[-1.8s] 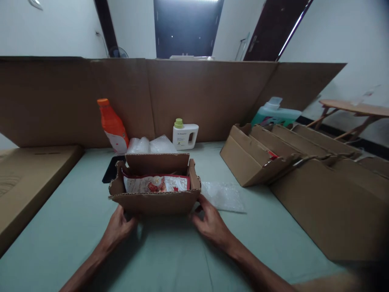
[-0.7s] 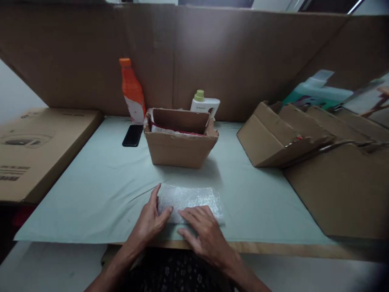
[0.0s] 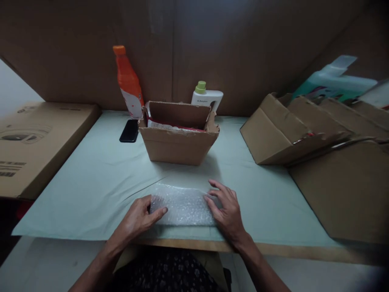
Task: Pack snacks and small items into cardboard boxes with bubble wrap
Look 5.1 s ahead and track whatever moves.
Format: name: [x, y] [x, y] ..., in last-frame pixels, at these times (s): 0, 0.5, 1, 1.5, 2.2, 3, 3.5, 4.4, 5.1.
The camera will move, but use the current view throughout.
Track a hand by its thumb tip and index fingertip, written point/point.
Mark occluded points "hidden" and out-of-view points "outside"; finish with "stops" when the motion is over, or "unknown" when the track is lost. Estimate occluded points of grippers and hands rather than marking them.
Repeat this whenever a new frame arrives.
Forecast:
bubble wrap sheet: [182, 205] [184, 209] [180, 203] [181, 204] [175, 203] [178, 201] [178, 208] [178, 208] [175, 215]
left hand: [164, 206]/[157, 212] [158, 205]/[154, 214] [155, 207]/[161, 192] [147, 166]/[143, 150] [161, 217]/[174, 206] [153, 198]/[155, 190] [152, 168]/[143, 147] [161, 152]/[156, 136] [149, 193]/[153, 190]
right hand: [207, 195]/[207, 196] [210, 202]/[211, 204] [202, 203]/[197, 195] [210, 177]/[210, 165] [187, 213]/[178, 204] [204, 195]/[201, 192] [212, 177]/[213, 164] [198, 148]/[200, 144] [202, 220]/[198, 211]

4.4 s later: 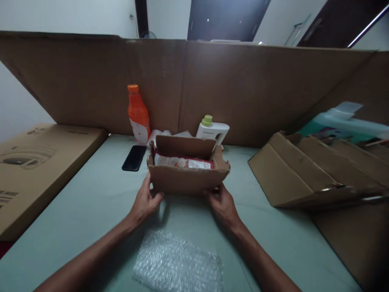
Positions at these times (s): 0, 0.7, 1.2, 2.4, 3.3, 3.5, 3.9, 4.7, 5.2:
cardboard box with white and red snack packet: [186, 168] [185, 166] [185, 166] [185, 166] [189, 167] [189, 166] [189, 166] [194, 165] [150, 214]
bubble wrap sheet: [179, 264] [176, 278] [181, 271] [181, 253] [239, 151] [196, 151] [180, 162] [136, 255] [136, 255]
left hand: [163, 190]/[159, 170] [146, 243]/[151, 239] outside/[178, 288] [166, 254]/[172, 230] [167, 175]/[172, 163] [165, 179]/[172, 180] [166, 174]/[173, 172] [167, 176]/[156, 154] [125, 256]/[115, 229]
right hand: [204, 187]/[205, 181] outside/[205, 276] outside/[189, 288] [186, 258]/[187, 231] [240, 161]/[242, 151] [205, 152]/[203, 149] [188, 170]/[188, 166] [206, 180]/[211, 170] [186, 235]/[187, 211]

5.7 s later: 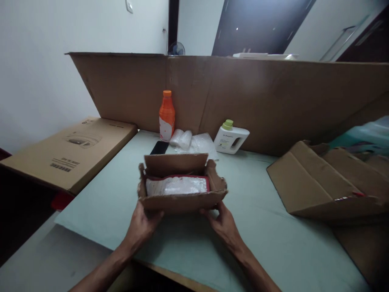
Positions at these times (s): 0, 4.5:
cardboard box with white and red snack packet: [181, 187] [135, 120]
cardboard box with red rice cracker bag: [304, 182] [203, 185]

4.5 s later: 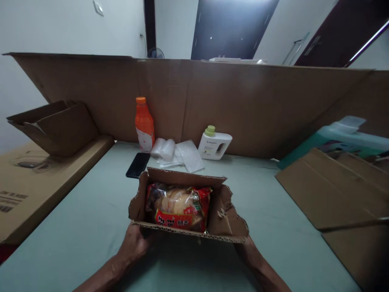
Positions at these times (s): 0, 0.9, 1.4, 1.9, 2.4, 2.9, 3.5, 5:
cardboard box with red rice cracker bag: [185, 208] [171, 204] [183, 203] [192, 177] [192, 179] [192, 179] [192, 179] [196, 183]
long bubble wrap strip: [191, 156] [262, 232] [281, 251] [281, 251] [270, 258] outside outside [191, 257]
left hand: [158, 230]/[154, 221] [148, 226]/[145, 216] [154, 228]/[148, 217] [168, 195]/[161, 177] [175, 275]/[179, 253] [180, 256]/[179, 239] outside/[161, 257] [166, 204]/[165, 188]

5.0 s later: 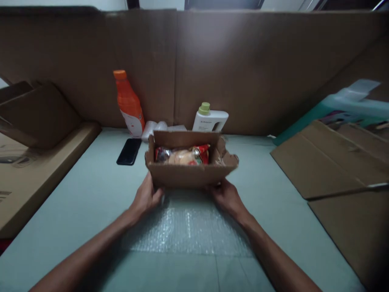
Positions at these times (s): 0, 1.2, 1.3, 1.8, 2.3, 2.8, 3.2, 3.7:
long bubble wrap strip: [185, 231] [190, 255] [192, 282] outside [181, 244] [180, 239] [178, 248] [173, 239]
left hand: [159, 186]/[158, 171] [128, 230]/[134, 223] [140, 220]/[147, 209] outside [169, 270]/[166, 234] [173, 263]/[172, 231] outside/[172, 262] [166, 283]/[168, 258]
right hand: [207, 184]/[208, 181] [235, 265]/[232, 250] outside/[229, 268] outside outside [206, 289]/[188, 279] [198, 291]/[182, 284] [190, 286]/[180, 278]

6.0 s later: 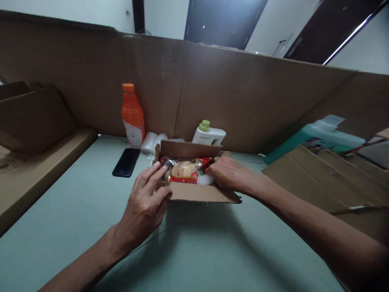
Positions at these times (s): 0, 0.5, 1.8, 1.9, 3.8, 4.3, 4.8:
cardboard box with red rice cracker bag: [194, 174] [195, 173] [178, 215] [180, 217] [166, 211] [139, 190] [50, 124]
long bubble wrap strip: [206, 179] [205, 237] [205, 237] [205, 237] [205, 237] [205, 237] hidden
left hand: [163, 192]/[170, 193] [149, 198]/[143, 172] [130, 250]/[133, 226] [139, 229]/[140, 209] [126, 271]/[107, 224] [107, 247]/[78, 206] [56, 148]/[0, 136]
right hand: [217, 174]/[215, 181] [250, 188]/[248, 184] unknown

